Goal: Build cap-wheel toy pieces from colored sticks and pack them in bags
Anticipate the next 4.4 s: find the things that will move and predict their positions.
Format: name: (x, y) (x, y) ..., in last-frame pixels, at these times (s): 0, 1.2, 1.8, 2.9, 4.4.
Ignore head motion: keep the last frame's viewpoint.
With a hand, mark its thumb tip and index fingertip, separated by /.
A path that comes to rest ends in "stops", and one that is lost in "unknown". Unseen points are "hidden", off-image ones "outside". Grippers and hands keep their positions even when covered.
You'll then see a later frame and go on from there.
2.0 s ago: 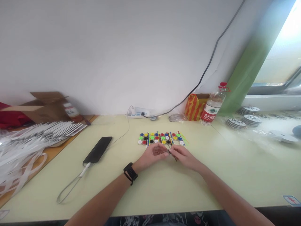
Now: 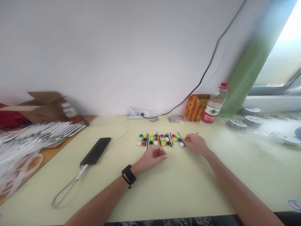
white plastic stick: hidden hidden (184, 140) (184, 134) (181, 136)
right hand: (186, 141)/(186, 143) (183, 143)/(185, 144) (182, 142)/(184, 144) (184, 134)/(183, 134) (180, 142)/(182, 144)

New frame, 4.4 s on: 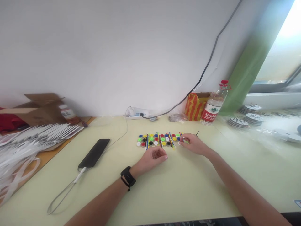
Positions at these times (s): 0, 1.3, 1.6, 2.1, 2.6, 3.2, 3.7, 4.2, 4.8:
white plastic stick: (182, 136) (169, 152) (167, 157) (166, 152) (162, 149) (160, 151) (161, 151) (164, 152) (163, 147)
white plastic cap: (180, 143) (164, 152) (165, 153) (167, 153) (163, 149) (163, 148) (163, 150) (165, 149) (164, 147)
left hand: (169, 158)/(166, 158) (171, 162)/(171, 151) (170, 161)/(170, 151) (167, 153)/(172, 150) (167, 152)/(168, 147) (167, 152)/(169, 146) (166, 153)/(168, 148) (165, 150)/(168, 148) (163, 148)/(163, 146)
right hand: (180, 142)/(182, 144) (172, 155)/(175, 160) (172, 159)/(177, 164) (171, 153)/(173, 157) (170, 148)/(169, 149) (168, 150)/(165, 151) (169, 149)/(167, 150) (171, 146)/(169, 144) (169, 150)/(169, 145)

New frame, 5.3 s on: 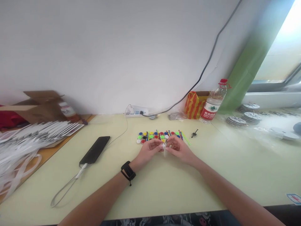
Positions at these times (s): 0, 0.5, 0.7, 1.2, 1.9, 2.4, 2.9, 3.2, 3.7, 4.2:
white plastic stick: (165, 149) (166, 149) (166, 150) (165, 149) (165, 149) (165, 149) (167, 149) (171, 138) (200, 138) (202, 139)
white plastic cap: (164, 146) (165, 146) (165, 147) (164, 147) (164, 146) (165, 146) (165, 147) (171, 139) (202, 139) (201, 140)
left hand: (164, 146)/(164, 144) (166, 148)/(166, 146) (165, 147)/(166, 146) (165, 147)/(165, 146) (165, 147)/(165, 146) (165, 147)/(165, 146) (166, 149)/(166, 147) (167, 151)/(168, 147) (167, 154)/(168, 152) (167, 154)/(168, 154)
right hand: (166, 148)/(168, 144) (167, 148)/(166, 144) (169, 149)/(167, 134) (167, 148)/(176, 154) (169, 148)/(169, 142) (167, 146)/(170, 151) (166, 148)/(171, 155) (174, 140)/(177, 147) (202, 138)/(204, 142) (200, 134)/(204, 140)

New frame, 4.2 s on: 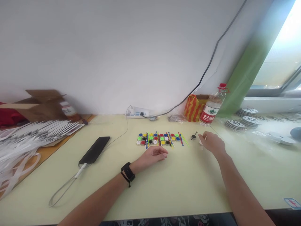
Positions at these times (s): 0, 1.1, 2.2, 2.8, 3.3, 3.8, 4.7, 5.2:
blue plastic stick: (182, 140) (183, 143) (186, 137) (186, 139) (187, 138) (187, 135) (186, 139) (185, 146)
blue plastic cap: (177, 139) (177, 139) (177, 139) (177, 139) (177, 139) (177, 139) (177, 139) (180, 149)
right hand: (199, 137)/(203, 142) (186, 144)/(182, 142) (186, 138)/(184, 136) (185, 141)/(182, 140) (184, 138)/(182, 139) (185, 132)/(185, 138) (186, 141)/(185, 142) (186, 146)/(189, 151)

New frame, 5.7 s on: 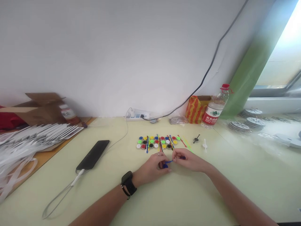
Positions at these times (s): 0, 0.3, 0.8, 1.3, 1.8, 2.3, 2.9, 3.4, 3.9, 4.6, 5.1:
blue plastic stick: (173, 161) (171, 158) (163, 162) (162, 160) (164, 160) (165, 156) (168, 157) (170, 160) (173, 157) (198, 141) (198, 141)
blue plastic cap: (165, 166) (163, 165) (164, 160) (164, 159) (167, 156) (164, 152) (168, 157) (168, 156) (171, 154) (190, 146) (199, 142)
left hand: (173, 173)/(171, 169) (172, 173)/(166, 169) (172, 165)/(171, 163) (170, 163)/(170, 162) (167, 158)/(167, 156) (164, 153)/(162, 151) (168, 159)/(166, 155) (169, 161)/(167, 156) (171, 162)/(168, 152) (170, 162)/(170, 162) (171, 164)/(170, 165)
right hand: (174, 161)/(174, 165) (171, 159)/(169, 161) (168, 162)/(169, 160) (167, 161)/(168, 161) (169, 155)/(169, 150) (171, 154)/(177, 166) (168, 155)/(172, 160) (169, 154)/(175, 162) (172, 153)/(177, 159) (199, 146)/(201, 149) (196, 142)/(197, 145)

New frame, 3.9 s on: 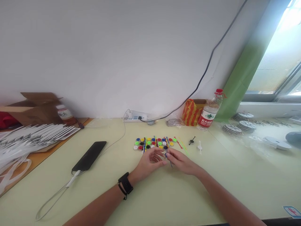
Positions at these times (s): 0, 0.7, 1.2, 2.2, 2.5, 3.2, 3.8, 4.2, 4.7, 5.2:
blue plastic stick: (168, 158) (193, 143) (193, 143) hidden hidden hidden hidden hidden (195, 146) (195, 146)
blue plastic cap: (166, 155) (186, 147) (195, 144) hidden hidden hidden hidden hidden (195, 147) (195, 147)
yellow plastic stick: (183, 145) (183, 145) (183, 145) (183, 145) (185, 147) (184, 145) (182, 146) (183, 147) (176, 160) (171, 159)
yellow plastic cap: (172, 144) (172, 144) (172, 144) (172, 144) (172, 144) (172, 144) (172, 144) (175, 147) (171, 163) (163, 162)
left hand: (167, 163)/(164, 153) (166, 163)/(166, 163) (166, 164)/(166, 166) (166, 165)/(166, 167) (166, 165)/(166, 167) (166, 165)/(166, 167) (167, 166)/(166, 168) (167, 166)/(166, 168) (168, 172)/(168, 164) (166, 167)/(163, 163)
right hand: (167, 154)/(172, 160) (195, 148)/(197, 150) (191, 144)/(192, 146) (186, 145)/(183, 144) (186, 145)/(183, 145) (185, 143)/(180, 140) (181, 147)/(177, 147) (184, 147)/(180, 149) (180, 156)/(179, 160) (175, 161)/(172, 161)

